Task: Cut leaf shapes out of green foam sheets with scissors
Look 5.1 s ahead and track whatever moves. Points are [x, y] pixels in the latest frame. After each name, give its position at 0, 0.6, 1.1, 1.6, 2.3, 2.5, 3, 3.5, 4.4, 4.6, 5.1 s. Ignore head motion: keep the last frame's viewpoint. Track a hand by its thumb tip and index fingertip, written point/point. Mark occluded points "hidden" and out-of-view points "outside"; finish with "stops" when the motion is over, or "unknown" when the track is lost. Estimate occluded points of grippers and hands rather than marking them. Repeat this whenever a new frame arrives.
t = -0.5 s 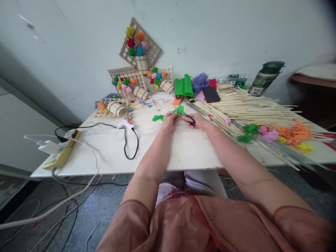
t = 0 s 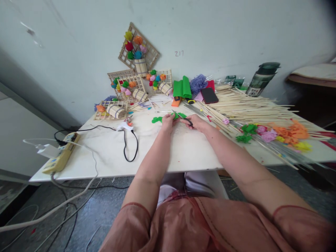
black-handled scissors: [186, 121] [188, 116] [188, 113] [189, 112] [196, 108] [195, 107] [191, 113] [190, 118] stops
green foam strip: [180, 115] [182, 118] [183, 118] [183, 114] [182, 114] [183, 114] [175, 108] [172, 108] [176, 109] stops
left hand: [177, 113]/[173, 116] [176, 117]/[177, 119] [180, 122]/[182, 118] [179, 111]/[180, 118] [182, 117]/[181, 117] [184, 117]/[183, 118] [177, 110]/[175, 112] [173, 110]/[172, 110] [177, 112]/[175, 112] stops
right hand: [178, 121]/[185, 124] [187, 121]/[188, 113] [188, 118]/[187, 113] [185, 118]/[185, 110] [188, 110]/[191, 106] [188, 109]/[191, 106] [185, 114]/[187, 115] [185, 118]/[187, 121] [184, 119]/[187, 121] [185, 118]/[187, 121] [181, 119]/[187, 121]

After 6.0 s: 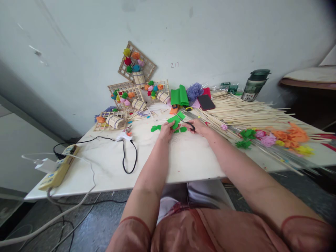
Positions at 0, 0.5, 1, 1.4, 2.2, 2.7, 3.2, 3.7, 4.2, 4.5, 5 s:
green foam strip: [176, 118] [175, 122] [176, 121] [175, 121] [169, 116] [172, 117] [172, 117] [172, 118] stops
left hand: [176, 121]/[174, 122] [176, 121]/[175, 122] [176, 122]/[174, 125] [175, 122]/[174, 123] [170, 119]/[169, 121] [172, 120]/[171, 121] stops

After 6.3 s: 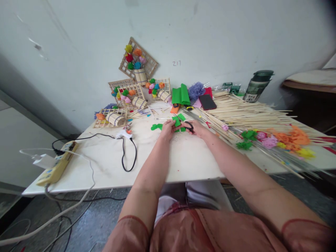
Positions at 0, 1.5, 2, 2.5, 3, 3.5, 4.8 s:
green foam strip: [177, 119] [173, 117] [173, 117] [173, 116] [172, 117] stops
left hand: [177, 120]/[174, 122] [174, 117]/[173, 118] [174, 117]/[174, 117] [174, 118]/[174, 118] [173, 118]/[173, 117] [172, 118]/[172, 117] [169, 118]/[169, 117]
right hand: [180, 123]/[183, 127] [178, 126]/[182, 129] [178, 125]/[182, 128] [177, 125]/[182, 128] [176, 126]/[181, 128] [177, 126]/[181, 128] [176, 128]/[181, 130]

